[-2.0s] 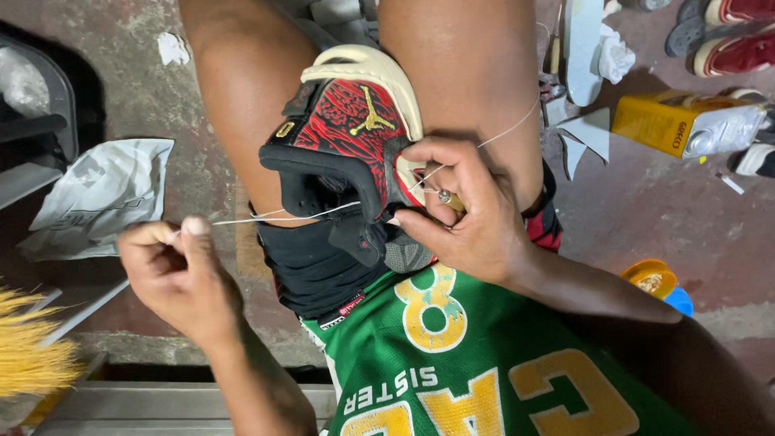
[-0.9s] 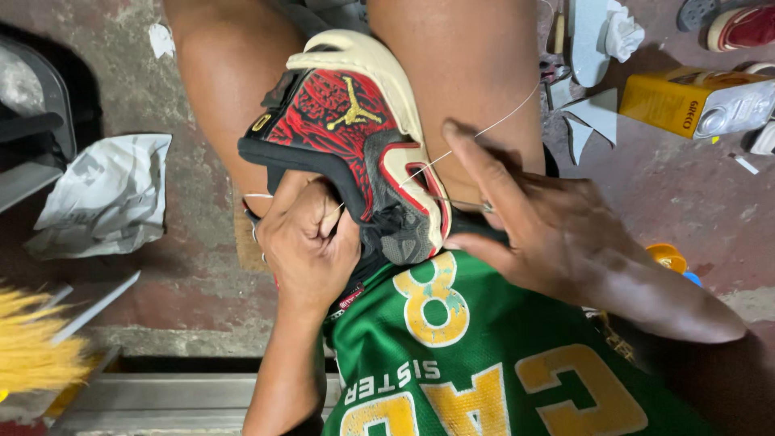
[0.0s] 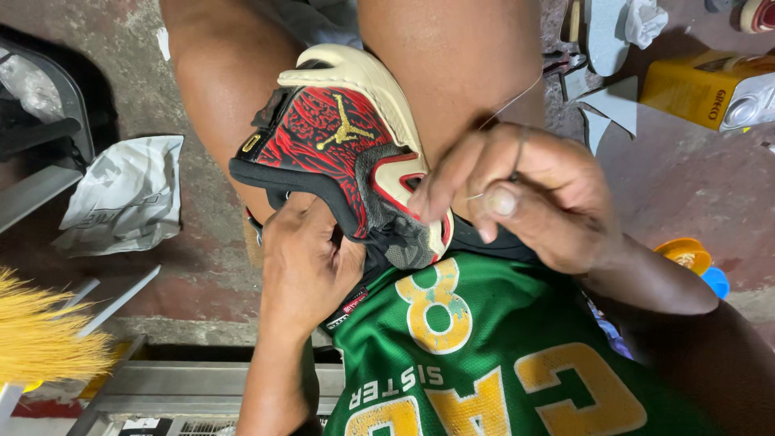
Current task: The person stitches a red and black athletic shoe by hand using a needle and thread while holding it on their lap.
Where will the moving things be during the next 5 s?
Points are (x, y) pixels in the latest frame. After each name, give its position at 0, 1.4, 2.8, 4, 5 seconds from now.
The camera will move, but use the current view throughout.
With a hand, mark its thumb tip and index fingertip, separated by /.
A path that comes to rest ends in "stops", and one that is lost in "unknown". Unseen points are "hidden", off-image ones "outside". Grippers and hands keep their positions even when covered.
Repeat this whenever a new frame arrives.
red and black athletic shoe: (351, 155) (328, 159) (352, 151) (334, 149) (328, 183)
wooden-handled stitching awl: (515, 176) hidden (450, 186) hidden hidden
white thread: (503, 109) (515, 78) (497, 103) (497, 103) (362, 206)
left hand: (361, 218)/(356, 202) (358, 226)/(351, 225) (373, 213)/(365, 195) (396, 213)/(362, 223) (316, 263)/(318, 219)
right hand: (487, 197)/(486, 212) (354, 134)/(394, 153) (454, 210)/(420, 181) (442, 229)/(404, 175) (438, 211)/(424, 197)

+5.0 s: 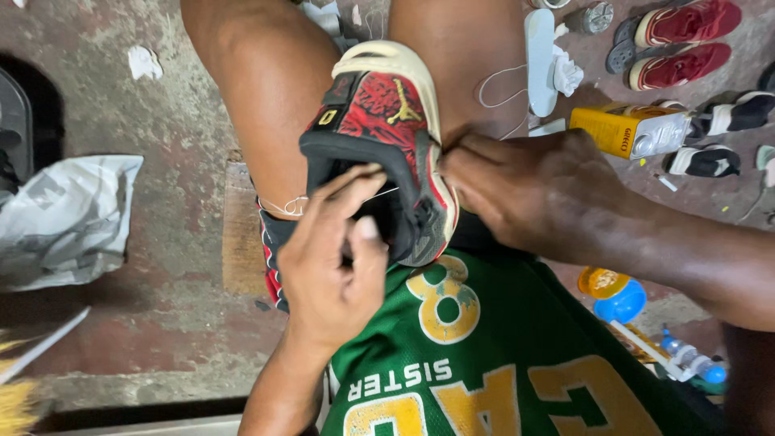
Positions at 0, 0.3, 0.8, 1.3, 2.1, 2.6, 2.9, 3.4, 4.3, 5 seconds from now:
red and black athletic shoe: (381, 151) (398, 144) (386, 146) (397, 140) (395, 138) (391, 135) (387, 137) (392, 137) (385, 130) (383, 135)
wooden-handled stitching awl: hidden (474, 175) hidden hidden (465, 163) (465, 174) (491, 197) (454, 170) (500, 198) (494, 193)
white thread: (381, 194) (421, 197) (390, 181) (509, 105) (501, 107) (493, 104) (488, 106) (491, 107) (458, 199) (419, 180)
left hand: (373, 220)/(379, 178) (400, 216)/(387, 209) (386, 179)/(391, 165) (403, 184)/(399, 177) (409, 184)/(407, 179) (446, 163)/(415, 147) (434, 161)/(415, 149) (432, 155)/(412, 150) (411, 153)/(390, 152) (434, 197)/(440, 172)
right hand: (470, 185)/(458, 172) (477, 177)/(468, 162) (463, 186)/(452, 170) (482, 188)/(468, 165) (450, 180)/(494, 160) (485, 192)/(455, 173) (476, 185)/(435, 204) (492, 193)/(473, 162) (545, 228)/(517, 213) (504, 209)/(491, 188)

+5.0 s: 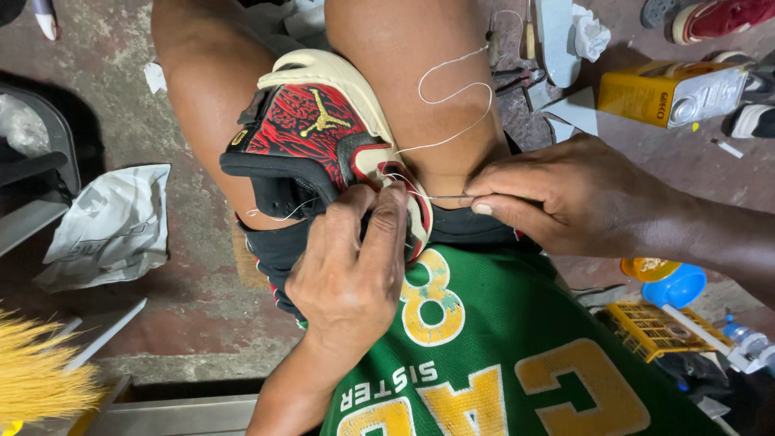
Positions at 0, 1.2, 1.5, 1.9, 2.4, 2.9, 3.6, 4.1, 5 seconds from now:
red and black athletic shoe: (329, 151) (336, 154) (332, 148) (338, 147) (343, 153) (334, 148) (335, 150) (344, 144) (296, 132)
wooden-handled stitching awl: (472, 196) (494, 195) (426, 212) (439, 207) (456, 200) (426, 184) (469, 188) (452, 182) (372, 181)
white thread: (406, 182) (404, 218) (455, 122) (457, 129) (444, 137) (334, 208) (423, 144) (416, 181) (433, 110)
left hand: (395, 210)/(392, 185) (394, 233)/(394, 188) (427, 231)/(379, 150) (443, 225)/(372, 149) (352, 246)/(342, 227) (309, 224)/(288, 270) (348, 209)/(332, 208) (343, 210)/(330, 219) (346, 209)/(313, 243)
right hand: (483, 214)/(471, 190) (464, 221)/(465, 204) (413, 225)/(411, 201) (572, 113)/(571, 90) (464, 197)/(435, 164) (374, 213)/(387, 140) (446, 230)/(444, 111) (428, 198)/(446, 183) (319, 176)/(346, 178)

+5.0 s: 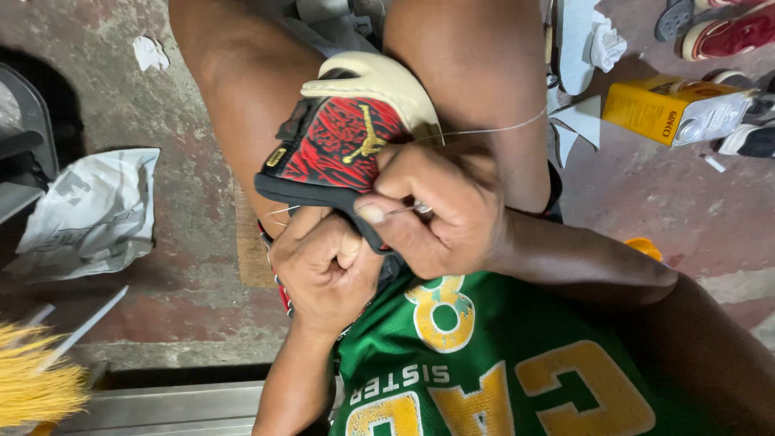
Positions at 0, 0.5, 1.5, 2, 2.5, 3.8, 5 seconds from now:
red and black athletic shoe: (351, 157) (376, 176) (421, 168) (406, 162) (399, 163) (352, 178) (357, 260)
wooden-handled stitching awl: (421, 208) (481, 162) (540, 166) (479, 189) hidden hidden (370, 228)
white thread: (478, 131) (320, 226) (582, 110) (506, 136) (506, 136) (506, 136) (280, 232)
left hand: (377, 225)/(342, 260) (247, 246)/(246, 242) (372, 219)/(370, 211) (401, 210)/(376, 236) (402, 209)/(387, 219) (394, 200)/(376, 201) (374, 266)/(352, 232)
right hand: (367, 200)/(393, 203) (450, 176)/(456, 189) (549, 143)/(517, 161) (490, 208)/(472, 184) (474, 213)/(446, 185) (435, 220)/(431, 207) (425, 239)/(438, 225)

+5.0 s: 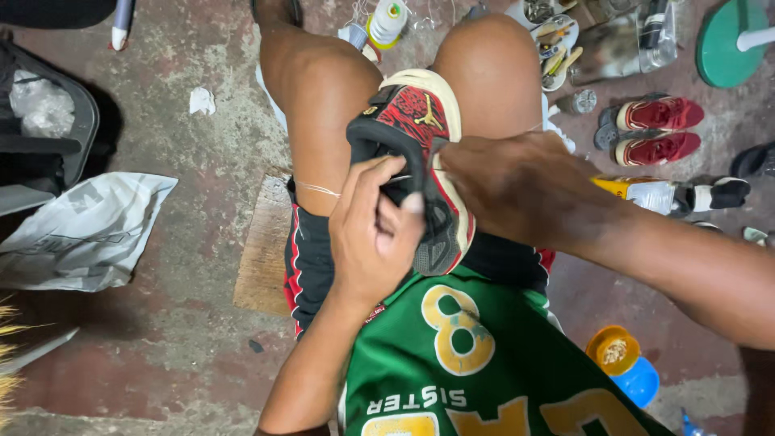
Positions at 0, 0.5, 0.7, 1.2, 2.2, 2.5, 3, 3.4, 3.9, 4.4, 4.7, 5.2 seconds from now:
red and black athletic shoe: (414, 163) (418, 148) (424, 147) (425, 137) (428, 134) (429, 127) (427, 128) (422, 129) (416, 131) (433, 122) (439, 118) (444, 117)
wooden-handled stitching awl: (406, 177) (498, 155) (491, 161) (486, 159) (475, 155) (471, 163) (482, 165) (470, 162) (518, 209) (502, 205) (463, 234) (509, 168)
white thread: (321, 189) (406, 191) (394, 181) (527, 123) (464, 164) (492, 138) (496, 134) (489, 137) (470, 150) (457, 189) (466, 175) (451, 169)
left hand: (412, 198)/(399, 166) (341, 204)/(352, 208) (386, 170)/(397, 158) (415, 169)/(409, 173) (422, 178)/(424, 161) (461, 158)/(438, 128) (455, 147)/(440, 134) (459, 144)/(432, 131) (444, 152)/(418, 139) (471, 170)/(472, 149) (459, 171)/(461, 157) (468, 203)/(471, 165)
right hand: (451, 183)/(461, 172) (485, 166)/(477, 149) (481, 169)/(477, 158) (479, 169)/(482, 155) (483, 173)/(505, 156) (511, 181)/(487, 155) (502, 167)/(470, 158) (513, 178)/(485, 151) (526, 218)/(498, 215) (520, 216)/(492, 209) (496, 232)/(470, 225) (491, 178)/(496, 166)

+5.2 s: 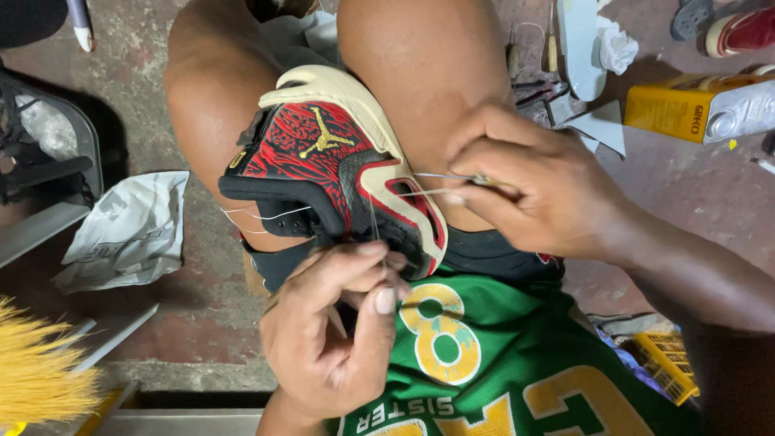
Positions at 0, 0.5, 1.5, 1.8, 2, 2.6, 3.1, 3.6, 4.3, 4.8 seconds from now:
red and black athletic shoe: (337, 170) (331, 163) (343, 169) (340, 158) (336, 164) (349, 161) (347, 154) (332, 165) (355, 164) (349, 167)
wooden-handled stitching awl: (480, 180) (416, 231) (502, 196) (434, 187) (423, 190) (459, 198) (482, 168) (401, 195) (584, 84) hidden
white thread: (394, 200) (395, 226) (441, 175) (290, 228) (276, 236) (497, 100) (417, 185) (461, 111) (465, 125) (478, 111)
left hand: (386, 274)/(371, 240) (439, 236)/(354, 178) (308, 225)/(303, 211) (210, 242)/(205, 296) (162, 250)/(162, 264) (348, 214)/(335, 224) (345, 213)/(340, 198) (355, 224)/(343, 238) (165, 239)/(151, 223) (373, 226)/(337, 254)
right hand: (457, 197)/(460, 182) (421, 233)/(423, 216) (473, 230)/(457, 157) (379, 221)/(387, 140) (377, 224)/(386, 144) (432, 236)/(429, 141) (448, 180)/(458, 187) (353, 197)/(381, 204) (596, 60)/(556, 67) (450, 211)/(412, 181)

